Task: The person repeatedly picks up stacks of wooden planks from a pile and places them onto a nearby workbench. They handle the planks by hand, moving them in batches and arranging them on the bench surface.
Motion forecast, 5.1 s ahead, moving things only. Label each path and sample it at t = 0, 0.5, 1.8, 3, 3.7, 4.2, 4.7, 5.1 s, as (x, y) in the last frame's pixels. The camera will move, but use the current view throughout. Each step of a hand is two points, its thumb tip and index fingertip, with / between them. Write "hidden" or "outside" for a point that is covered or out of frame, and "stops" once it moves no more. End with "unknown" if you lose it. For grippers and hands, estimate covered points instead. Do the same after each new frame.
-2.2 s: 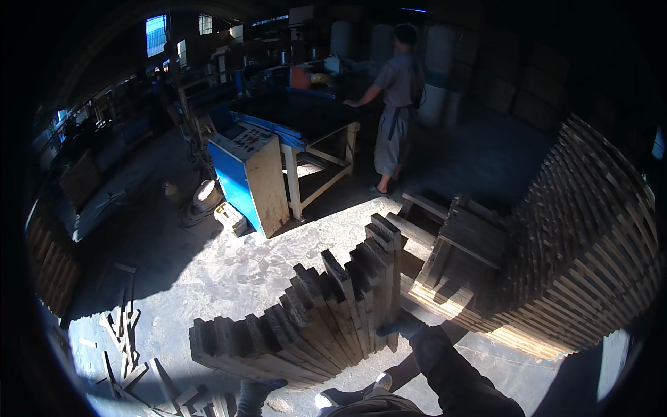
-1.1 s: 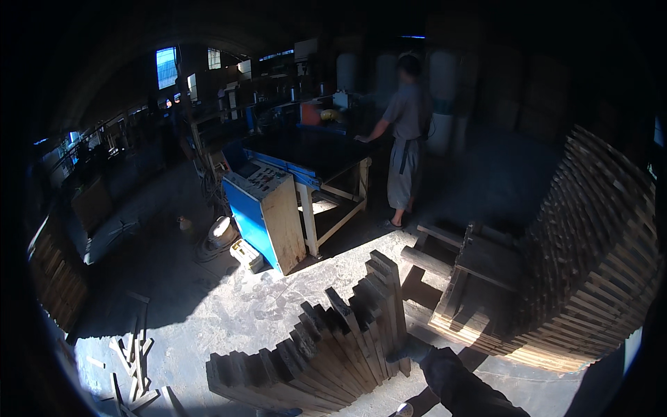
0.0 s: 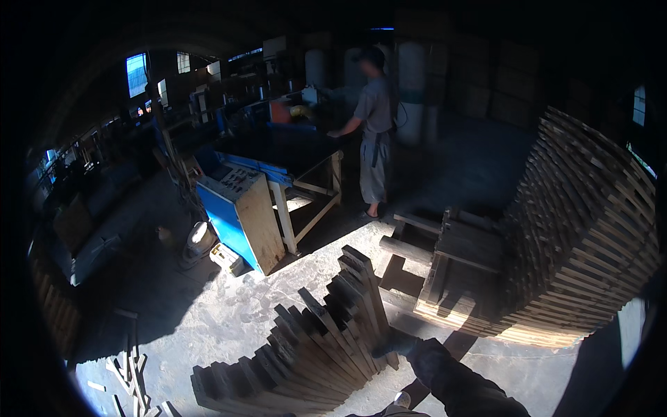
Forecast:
bundle of short wooden planks: (302, 357) (301, 363) (333, 376) (316, 371) (329, 358) stops
left hand: (290, 404)/(286, 399) (287, 407)/(285, 402) (345, 408)/(339, 408) (317, 391)/(301, 397) outside (351, 392)/(346, 395) (379, 323)/(375, 326) (351, 293)/(348, 297)
right hand: (372, 356)/(360, 325) (370, 361)/(358, 335) (375, 360)/(370, 355) (334, 366)/(340, 354) (385, 385)/(388, 378) (438, 350)/(442, 353) (457, 300)/(456, 302) (436, 281)/(436, 284)

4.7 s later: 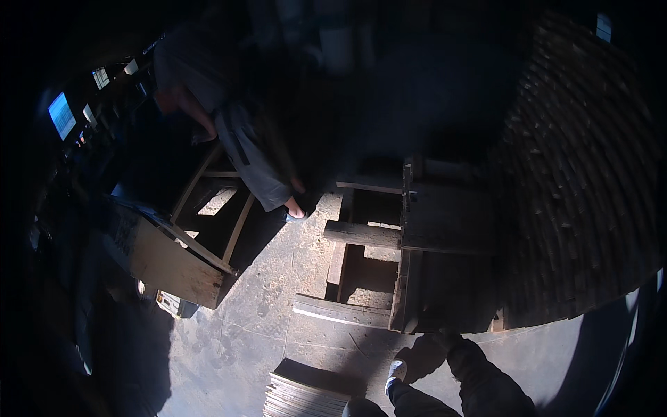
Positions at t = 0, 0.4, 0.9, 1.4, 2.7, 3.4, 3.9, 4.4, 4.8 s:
bundle of long wooden planks: hidden hidden hidden hidden (446, 250) (455, 263) (443, 261) (438, 242) (433, 240)
left hand: (333, 402)/(330, 400) (283, 369)/(283, 369) (301, 307)/(295, 305) (292, 294)/(282, 292) (317, 263)/(315, 266) (394, 211)/(395, 207) (420, 206)/(428, 209) (431, 215)/(433, 219) (423, 230)/(428, 228)
right hand: (435, 333)/(433, 331) (400, 319)/(402, 318) (424, 364)/(426, 367) (434, 314)/(435, 319) (430, 258)/(437, 264) (441, 271)/(444, 275) (425, 256)/(427, 262) (429, 243)/(429, 248) (429, 246)/(433, 250)

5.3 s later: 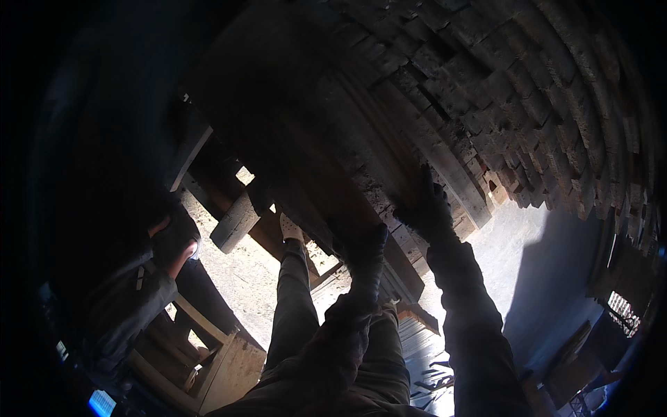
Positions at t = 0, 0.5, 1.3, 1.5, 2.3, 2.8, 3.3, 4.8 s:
bundle of long wooden planks: (349, 172) (369, 194) (365, 188) (362, 183) (373, 184) (376, 195) (379, 192) (363, 171)
left hand: (385, 232)/(334, 221) (347, 244)/(316, 245) (326, 203)/(312, 197) (275, 159)/(245, 164) (306, 214)/(297, 200) (313, 242)/(312, 229) (358, 267)/(345, 254) (232, 132)/(236, 124)
right hand: (396, 216)/(427, 167) (438, 184)/(456, 154) (431, 167)/(438, 154) (386, 101)/(399, 74) (464, 212)/(455, 184) (366, 277)/(367, 247) (397, 260)/(400, 243) (316, 206)/(323, 177)

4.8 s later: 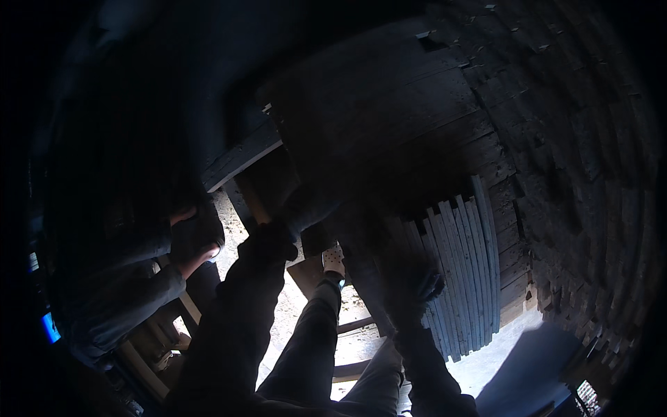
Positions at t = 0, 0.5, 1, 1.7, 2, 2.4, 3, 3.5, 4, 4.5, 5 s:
bundle of long wooden planks: (443, 271) (443, 232) (453, 246) (460, 256) (467, 276) (489, 310) (424, 284) (456, 302) (463, 314) (447, 315) (433, 350)
left hand: (320, 182)/(323, 171) (327, 57)/(323, 54) (336, 76)/(338, 79) (310, 104)/(311, 102) (373, 275)/(365, 248) (421, 304)/(381, 279) (330, 309)/(333, 296) (389, 312)/(378, 304) (408, 308)/(392, 295) (429, 316)/(399, 301) (406, 374)/(393, 353)
right hand: (386, 286)/(405, 265) (390, 299)/(410, 277) (386, 301)/(405, 280) (384, 292)/(401, 270) (372, 324)/(429, 247) (504, 315)/(539, 273) (493, 264)/(483, 263) (509, 282)/(505, 274) (520, 264)/(524, 248) (502, 257)/(503, 243) (502, 271)/(506, 254)

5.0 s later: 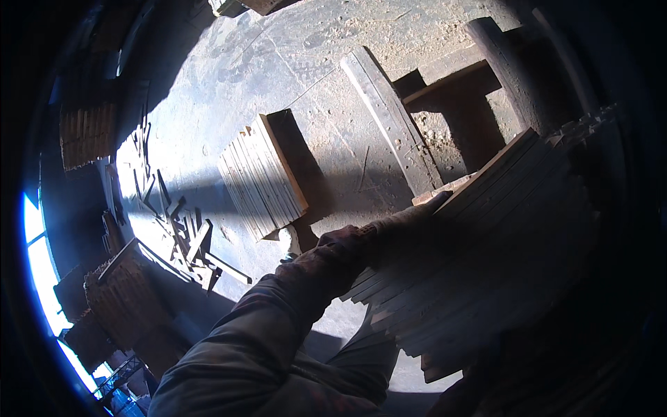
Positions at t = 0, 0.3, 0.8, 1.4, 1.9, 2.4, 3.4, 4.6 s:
bundle of long wooden planks: (474, 261) (339, 192) (223, 203) (230, 188) (340, 264) stops
bundle of long wooden planks: hidden hidden hidden hidden hidden hidden (454, 281) (469, 293)
left hand: (447, 234)/(444, 202) (268, 238)/(264, 198) (241, 242)/(245, 241) (266, 219)/(273, 223) (270, 242)/(269, 239) (433, 198)/(431, 175) (440, 95)/(439, 85) (468, 270)/(496, 277)
right hand: (524, 307)/(524, 307) (448, 243)/(451, 243) (221, 178)/(230, 168) (239, 170)/(236, 144) (344, 237)/(362, 235) (441, 299)/(435, 288) (456, 286)/(455, 282) (460, 279)/(437, 295)

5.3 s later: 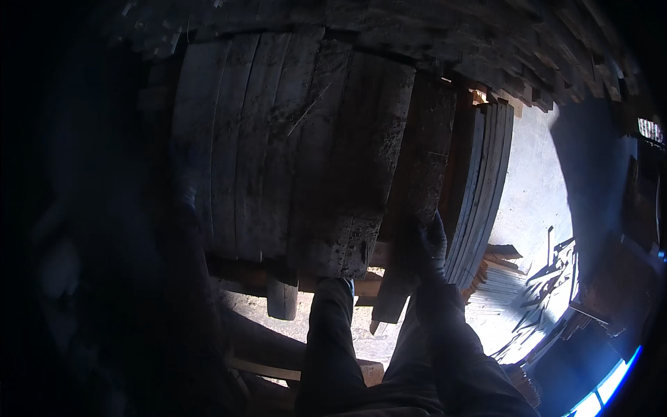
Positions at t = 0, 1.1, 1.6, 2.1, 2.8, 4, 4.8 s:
bundle of long wooden planks: (474, 193) (414, 184) (439, 199) (442, 197) (433, 188) (417, 196) (433, 212)
left hand: (192, 154)/(194, 139) (225, 162)/(236, 162) (307, 227)/(293, 201) (426, 233)/(380, 187) (374, 193)/(329, 155) (362, 202)/(334, 180) (334, 208)/(327, 198)
right hand: (412, 215)/(423, 197) (349, 161)/(366, 148) (398, 216)/(459, 196) (490, 215)/(484, 214) (487, 214)/(493, 207) (482, 216)/(482, 204) (487, 249)/(489, 213)

